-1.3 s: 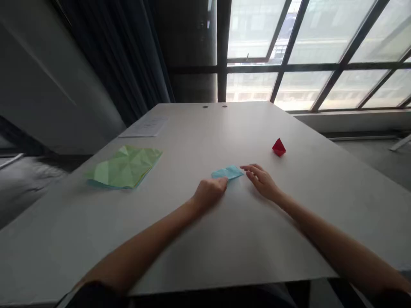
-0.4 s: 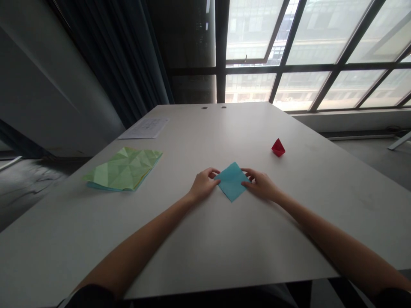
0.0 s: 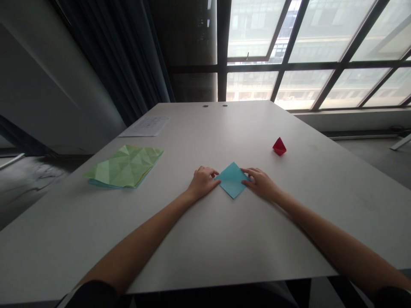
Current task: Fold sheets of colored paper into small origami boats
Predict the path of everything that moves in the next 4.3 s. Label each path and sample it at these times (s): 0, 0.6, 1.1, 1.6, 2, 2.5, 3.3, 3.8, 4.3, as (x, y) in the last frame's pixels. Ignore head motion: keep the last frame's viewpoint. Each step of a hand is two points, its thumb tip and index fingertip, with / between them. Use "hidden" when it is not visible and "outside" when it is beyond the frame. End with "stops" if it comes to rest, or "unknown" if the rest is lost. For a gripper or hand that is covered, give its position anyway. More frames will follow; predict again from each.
left hand: (220, 181)/(219, 176) (217, 178)/(219, 179) (216, 180)/(220, 180) (215, 182)/(220, 184) (219, 183)/(221, 183) (235, 198)/(235, 185) (231, 199)/(224, 183) (231, 193)/(228, 184) (232, 194)/(230, 185)
right hand: (243, 181)/(239, 170) (245, 180)/(242, 176) (250, 181)/(244, 180) (251, 184)/(242, 185) (248, 189)/(241, 190) (240, 187)/(233, 185) (238, 189)/(241, 185) (239, 179)/(237, 170) (240, 179)/(238, 176)

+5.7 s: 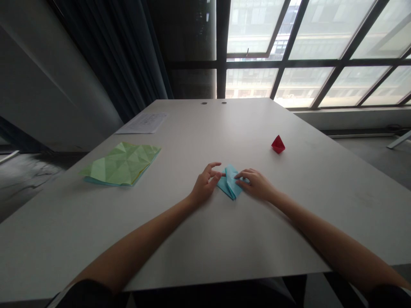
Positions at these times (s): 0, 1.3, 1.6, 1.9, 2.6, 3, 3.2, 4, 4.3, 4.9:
light blue origami paper: (230, 182) (234, 188) (228, 175) (229, 177) (230, 191) (223, 175) (224, 173) (230, 170) (231, 169) (228, 168)
left hand: (220, 173)/(220, 165) (232, 209)/(231, 178) (223, 172)/(223, 173) (223, 170)/(223, 170) (230, 183)/(228, 180) (221, 168)/(220, 166) (220, 166)/(219, 165) (216, 166)/(217, 168) (216, 171)/(216, 168) (213, 167)/(211, 167)
right hand: (238, 182)/(235, 179) (240, 178)/(237, 177) (246, 168)/(237, 167) (238, 182)/(233, 174) (237, 181)/(233, 176) (243, 171)/(236, 165) (237, 178)/(236, 170) (249, 170)/(247, 169) (249, 172)/(245, 172) (249, 176)/(244, 175)

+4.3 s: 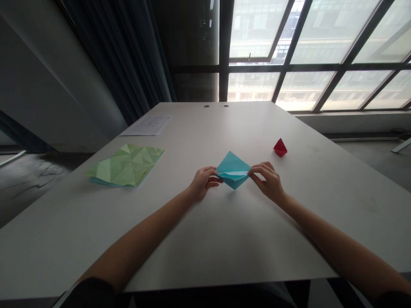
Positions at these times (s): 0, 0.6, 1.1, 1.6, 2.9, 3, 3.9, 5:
light blue origami paper: (233, 171) (230, 170) (226, 174) (230, 171) (236, 173) (236, 171) (232, 176) (234, 189)
left hand: (218, 173)/(219, 170) (216, 170)/(214, 169) (212, 167)/(211, 166) (216, 165)/(214, 166) (220, 178)/(220, 168) (216, 178)/(217, 173) (218, 175)/(219, 170) (211, 166)/(217, 178)
right hand: (251, 175)/(247, 174) (251, 178)/(246, 177) (245, 187)/(240, 186) (248, 177)/(244, 166) (250, 172)/(250, 167) (254, 168)/(254, 161) (254, 172)/(250, 171) (253, 172)/(249, 168)

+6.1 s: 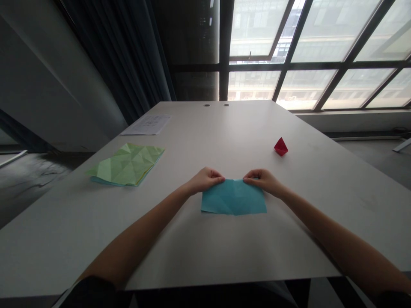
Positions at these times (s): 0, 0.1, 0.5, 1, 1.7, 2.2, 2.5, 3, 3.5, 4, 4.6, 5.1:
light blue origami paper: (234, 196) (234, 196) (231, 188) (232, 191) (240, 185) (236, 177) (236, 178) (237, 178) (237, 192) (234, 188) (233, 193) (238, 197)
left hand: (227, 179)/(225, 185) (226, 179)/(224, 184) (219, 175)/(218, 179) (220, 177)/(220, 181) (216, 194)/(228, 174) (222, 178)/(221, 171) (222, 175)/(222, 171) (222, 175)/(222, 171) (222, 183)/(231, 177) (222, 181)/(229, 174) (223, 185)/(233, 181) (228, 191)/(238, 184)
right hand: (244, 181)/(243, 181) (244, 181)/(243, 181) (259, 174)/(250, 165) (256, 178)/(248, 170) (252, 172)/(254, 173) (249, 177)/(249, 172) (249, 177)/(247, 172) (250, 177)/(247, 172) (255, 185)/(245, 175) (251, 177)/(244, 174) (247, 177)/(245, 176) (245, 179)/(242, 174)

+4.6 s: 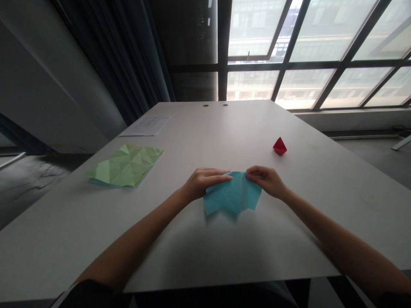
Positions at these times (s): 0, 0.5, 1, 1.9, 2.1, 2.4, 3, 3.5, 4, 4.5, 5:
light blue origami paper: (232, 193) (237, 197) (238, 189) (235, 196) (236, 192) (236, 197) (231, 189) (228, 183) (234, 184) (229, 188) (224, 182)
left hand: (223, 185)/(233, 181) (227, 191)/(238, 184) (232, 187)/(239, 179) (235, 181)/(234, 176) (243, 197)/(238, 175) (231, 188)/(233, 175) (226, 178)/(227, 166) (227, 182)/(228, 176) (226, 184)/(228, 170) (226, 173)/(225, 174) (220, 166)/(218, 167)
right hand: (247, 177)/(245, 176) (244, 179)/(242, 174) (246, 177)/(242, 173) (242, 183)/(239, 176) (242, 182)/(238, 176) (240, 185)/(239, 176) (248, 174)/(240, 173) (244, 179)/(243, 167) (244, 184)/(245, 166) (243, 186)/(237, 184) (242, 194)/(235, 187)

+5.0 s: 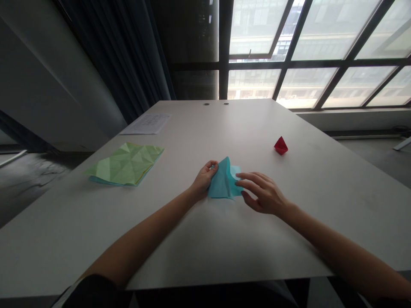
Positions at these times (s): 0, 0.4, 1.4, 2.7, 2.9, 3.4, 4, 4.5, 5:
light blue origami paper: (224, 181) (224, 178) (242, 176) (235, 162) (234, 165) (238, 171) (238, 186) (236, 187) (238, 192)
left hand: (221, 165)/(218, 165) (217, 162)/(214, 163) (230, 176)/(229, 175) (226, 173)/(214, 155) (227, 176)/(225, 169) (233, 187)/(235, 176) (235, 183)/(240, 172) (237, 183)/(235, 172) (242, 189)/(239, 183)
right hand: (243, 193)/(235, 186) (240, 187)/(236, 185) (249, 169)/(250, 169) (247, 173)/(256, 164) (248, 177)/(249, 166) (247, 182)/(241, 179) (248, 183)/(245, 185) (245, 181)/(243, 175) (240, 185)/(240, 182)

